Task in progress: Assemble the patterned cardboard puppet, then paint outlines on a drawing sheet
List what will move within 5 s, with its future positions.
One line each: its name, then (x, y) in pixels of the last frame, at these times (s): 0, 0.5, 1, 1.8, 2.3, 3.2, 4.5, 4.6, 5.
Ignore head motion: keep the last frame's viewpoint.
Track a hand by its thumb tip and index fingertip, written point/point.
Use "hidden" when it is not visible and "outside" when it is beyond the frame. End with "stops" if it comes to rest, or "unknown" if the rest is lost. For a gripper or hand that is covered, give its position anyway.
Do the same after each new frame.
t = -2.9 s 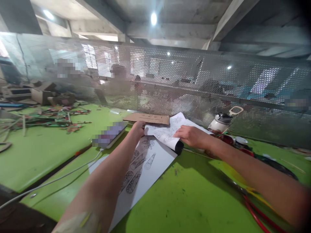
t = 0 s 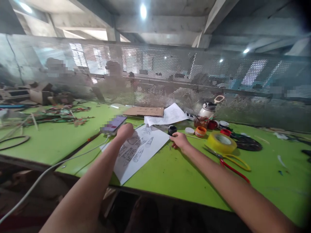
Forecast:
white sheet with line drawings of puppet parts: (137, 148) (143, 151) (174, 172) (185, 174) (186, 179) (182, 168) stops
right hand: (169, 136)/(171, 136) (178, 144)/(179, 137) (213, 155)/(209, 149) (211, 142)/(208, 138) (212, 135)/(209, 136) (200, 117)/(199, 116) (179, 113)/(180, 117) (181, 113)/(182, 116) (182, 114)/(183, 119)

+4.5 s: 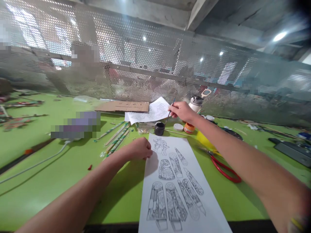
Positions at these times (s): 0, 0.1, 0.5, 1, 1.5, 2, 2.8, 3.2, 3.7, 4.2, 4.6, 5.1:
white sheet with line drawings of puppet parts: (174, 183) (174, 183) (174, 183) (174, 183) (189, 191) (189, 191) (190, 194) (187, 191) stops
thin blue paintbrush: (171, 110) (171, 111) (173, 115) (180, 114) (189, 133) (188, 136) (185, 136) (184, 139) (184, 139) (183, 138) (182, 137) (177, 121)
left hand: (149, 155)/(148, 159) (149, 155)/(147, 159) (149, 154)/(148, 159) (151, 157)/(150, 162) (156, 168)/(155, 174) (156, 150)/(156, 150) (154, 157)/(159, 153) (154, 155)/(159, 153) stops
right hand: (167, 108)/(169, 113) (169, 107)/(171, 112) (171, 109)/(173, 115) (181, 109)/(180, 113) (192, 128)/(191, 132) (194, 130)/(191, 135) (185, 133)/(181, 137) (183, 135)/(179, 140) (182, 136)/(179, 141) (180, 136)/(178, 140) (181, 135)/(178, 139) (175, 117)/(173, 122)

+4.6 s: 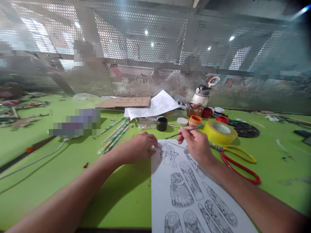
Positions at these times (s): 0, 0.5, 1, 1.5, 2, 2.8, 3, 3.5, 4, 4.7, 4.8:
thin blue paintbrush: (184, 132) (178, 113) (182, 116) (180, 115) (192, 120) (186, 135) stops
right hand: (183, 129)/(180, 134) (175, 109)/(174, 115) (181, 109)/(180, 115) (178, 111)/(177, 116) (200, 110)/(194, 117) (182, 133)/(179, 137) stops

